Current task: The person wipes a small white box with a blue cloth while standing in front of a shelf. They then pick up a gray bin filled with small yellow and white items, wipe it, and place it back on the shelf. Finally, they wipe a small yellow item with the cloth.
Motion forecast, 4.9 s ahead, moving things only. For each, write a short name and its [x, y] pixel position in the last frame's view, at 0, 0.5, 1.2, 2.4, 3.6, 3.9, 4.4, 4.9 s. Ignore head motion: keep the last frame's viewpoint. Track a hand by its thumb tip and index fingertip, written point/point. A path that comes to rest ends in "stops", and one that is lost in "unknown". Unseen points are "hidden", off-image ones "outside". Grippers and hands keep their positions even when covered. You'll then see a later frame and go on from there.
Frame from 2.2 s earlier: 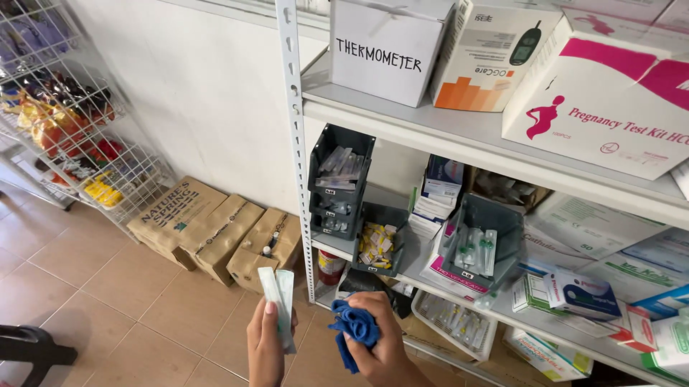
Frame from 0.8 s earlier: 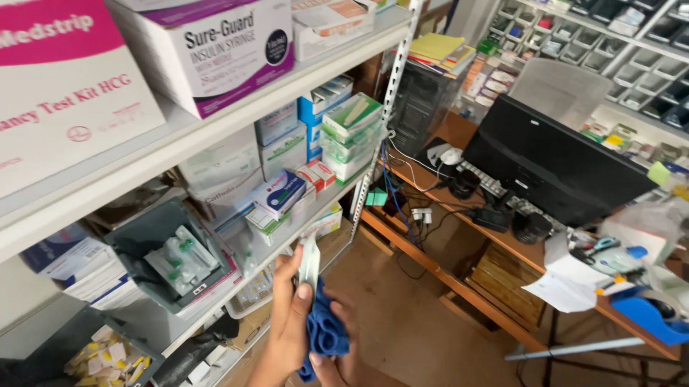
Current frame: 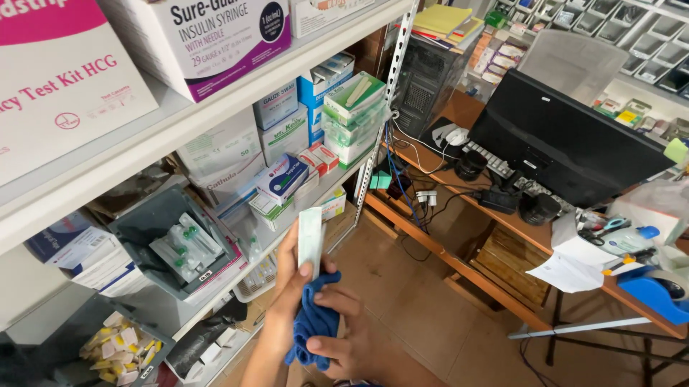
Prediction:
blue cloth: [314, 320] [409, 326] [511, 307] [399, 270] [358, 284] [316, 293] outside outside
sealed green cannula packet: [310, 241] [373, 269] [453, 266] hidden [339, 264] [288, 292] [191, 365] [155, 373]
sealed green cannula packet: hidden [351, 224] [402, 239] [362, 248] [268, 277] [198, 326] [132, 374] [81, 367]
left hand: [301, 265]/[300, 221] [363, 253]/[346, 214] [424, 260]/[403, 222] [378, 265]/[362, 229] [296, 284]/[252, 264] [233, 317]/[180, 323] [183, 374]/[125, 371] [120, 361]/[69, 355]
right hand: [303, 352]/[315, 343] [389, 330]/[433, 327] [506, 305]/[548, 297] [388, 278]/[405, 267] [364, 256]/[374, 223] [303, 277]/[316, 237] outside/[213, 368] outside

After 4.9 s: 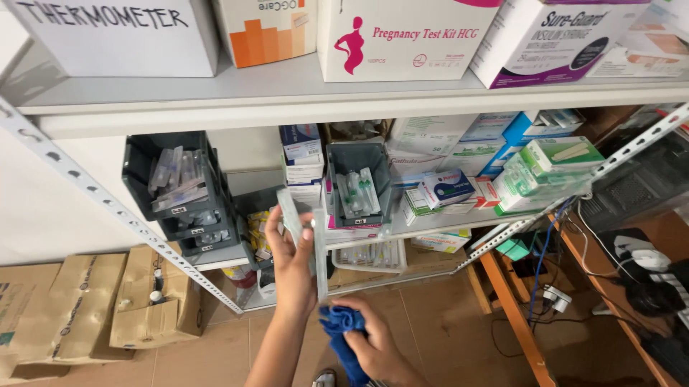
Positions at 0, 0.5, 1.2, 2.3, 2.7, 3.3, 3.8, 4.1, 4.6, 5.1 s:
blue cloth: [343, 329] [362, 293] [365, 236] [392, 286] [390, 338] [428, 371] [492, 353] [469, 323] [395, 295] [398, 301]
sealed green cannula packet: [321, 258] [354, 242] [356, 186] hidden hidden hidden hidden hidden hidden hidden
sealed green cannula packet: [291, 219] [331, 218] [322, 242] [406, 231] [415, 277] [420, 307] [448, 321] [414, 284] [376, 273] [392, 272]
left hand: [312, 233]/[287, 207] [346, 229]/[326, 211] [313, 238]/[315, 218] [360, 247]/[398, 228] [390, 260]/[429, 240] [397, 282]/[415, 252] [408, 294]/[408, 291] [381, 273]/[373, 260] [380, 284]/[375, 266] [384, 289]/[384, 266]
right hand: [349, 328]/[336, 303] [356, 286]/[358, 275] [365, 208]/[364, 192] [394, 294]/[410, 274] [378, 355]/[410, 324] [411, 377]/[449, 360] [493, 346]/[520, 333] [458, 318]/[485, 306] [386, 312]/[390, 306] [390, 307]/[401, 300]

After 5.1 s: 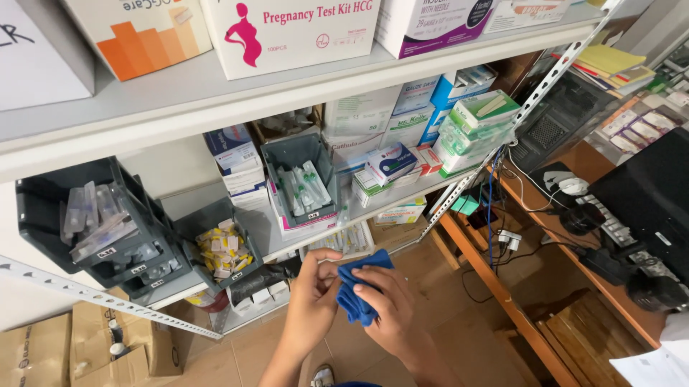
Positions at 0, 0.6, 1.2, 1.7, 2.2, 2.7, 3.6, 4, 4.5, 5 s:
blue cloth: [357, 286] [379, 289] [410, 296] [405, 303] [405, 306] [411, 310] [376, 307] [355, 316] [391, 199] [406, 196]
sealed green cannula packet: [347, 259] [358, 264] [384, 280] [377, 288] [379, 287] [365, 281] [359, 303] [358, 265] [370, 222] [322, 166]
left hand: [344, 277]/[339, 255] [361, 277]/[356, 254] [368, 271]/[358, 255] [356, 279]/[340, 265] [362, 274]/[350, 260] [332, 263]/[334, 263] [344, 284]/[371, 264] [337, 259]/[362, 241] [375, 233]/[368, 212] [321, 164]/[314, 144]
right hand: [352, 293]/[358, 283] [373, 297]/[380, 285] [406, 306]/[415, 287] [406, 319]/[413, 297] [407, 317]/[413, 298] [410, 302]/[419, 286] [364, 306]/[380, 286] [345, 318]/[357, 298] [385, 196]/[393, 183] [399, 196]/[400, 184]

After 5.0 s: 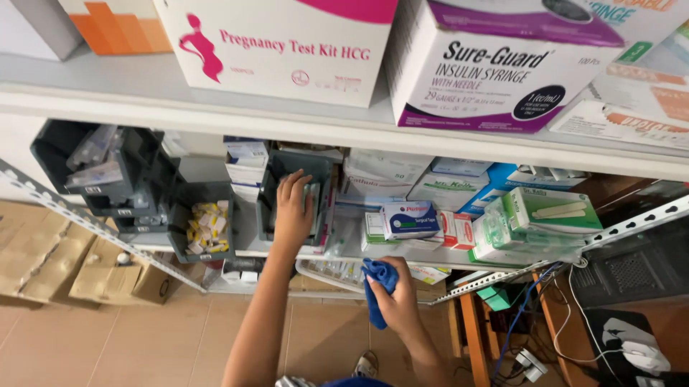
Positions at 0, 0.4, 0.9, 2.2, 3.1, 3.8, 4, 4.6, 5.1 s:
blue cloth: [378, 283] [397, 285] [420, 297] [407, 278] [326, 339] outside [148, 372] [223, 332] outside
sealed green cannula packet: hidden [345, 238] [345, 238] [359, 237] [329, 264] [121, 360] outside outside [162, 353]
sealed green cannula packet: hidden [338, 240] [338, 240] [352, 241] [303, 259] outside outside [180, 385] [140, 374]
left hand: [310, 200]/[309, 178] [352, 270]/[348, 251] [355, 257]/[353, 246] [361, 249]/[353, 244] [312, 308]/[312, 283] outside outside outside outside/[173, 371]
right hand: [370, 278]/[379, 264] [389, 280]/[395, 266] [412, 292]/[416, 280] [400, 271]/[403, 261] [319, 348]/[330, 325] outside [132, 375]/[157, 360] [221, 346]/[233, 310] outside

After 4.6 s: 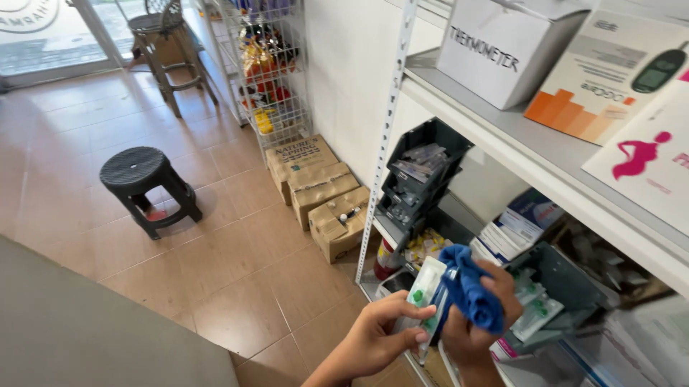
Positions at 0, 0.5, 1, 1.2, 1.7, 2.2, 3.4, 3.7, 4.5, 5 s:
blue cloth: [469, 288] [425, 339] [492, 351] [498, 345] [541, 327] [464, 314] [450, 322] [471, 313] [520, 351] outside
sealed green cannula packet: [435, 317] [426, 265] [427, 293] [437, 297] [448, 287] [437, 295] [504, 296] [446, 305] [489, 334] [513, 351]
sealed green cannula packet: [422, 290] [404, 264] [372, 236] [384, 234] [392, 250] [422, 266] [438, 264] [433, 264] [482, 290] [495, 299]
left hand: [425, 336]/[433, 317] [414, 303]/[414, 281] [384, 257]/[386, 246] [401, 266]/[399, 255] [412, 279]/[406, 274] [437, 301]/[440, 288] [437, 299]/[447, 288] [440, 300]/[444, 291] [479, 328]/[480, 322] [493, 334]/[487, 330]
right hand: [457, 295]/[491, 282] [413, 344]/[435, 325] [469, 343]/[500, 323] [486, 334]/[505, 313] [521, 311]/[555, 304] [443, 313]/[468, 299] [444, 339]/[448, 316] [459, 320]/[475, 301] [498, 353]/[526, 341] outside/[567, 372]

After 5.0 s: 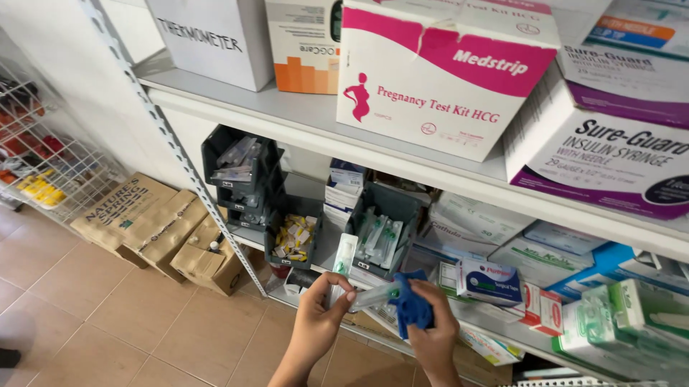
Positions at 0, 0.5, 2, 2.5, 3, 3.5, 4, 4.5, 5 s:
blue cloth: [411, 305] [446, 302] [419, 266] [380, 325] [444, 347] [456, 293] [360, 280] [327, 275] [405, 291]
sealed green cannula packet: [376, 296] [383, 269] hidden hidden hidden hidden hidden hidden hidden
sealed green cannula packet: [342, 263] [331, 239] [395, 307] [408, 268] [410, 289] [402, 278] [342, 291] [310, 282] [366, 279]
left hand: [355, 294]/[349, 293] [341, 263]/[342, 261] [354, 286]/[400, 267] [343, 268]/[403, 243] [387, 255]/[397, 237] [366, 275]/[368, 276] [335, 302]/[335, 305] [304, 287]/[300, 274] [332, 280]/[331, 269]
right hand: [407, 312]/[415, 285] [441, 298]/[454, 284] [415, 272]/[428, 251] [370, 340]/[377, 320] [417, 350]/[452, 339] [447, 290]/[469, 276] [347, 286]/[355, 269] [320, 278]/[328, 268] [405, 283]/[418, 277]

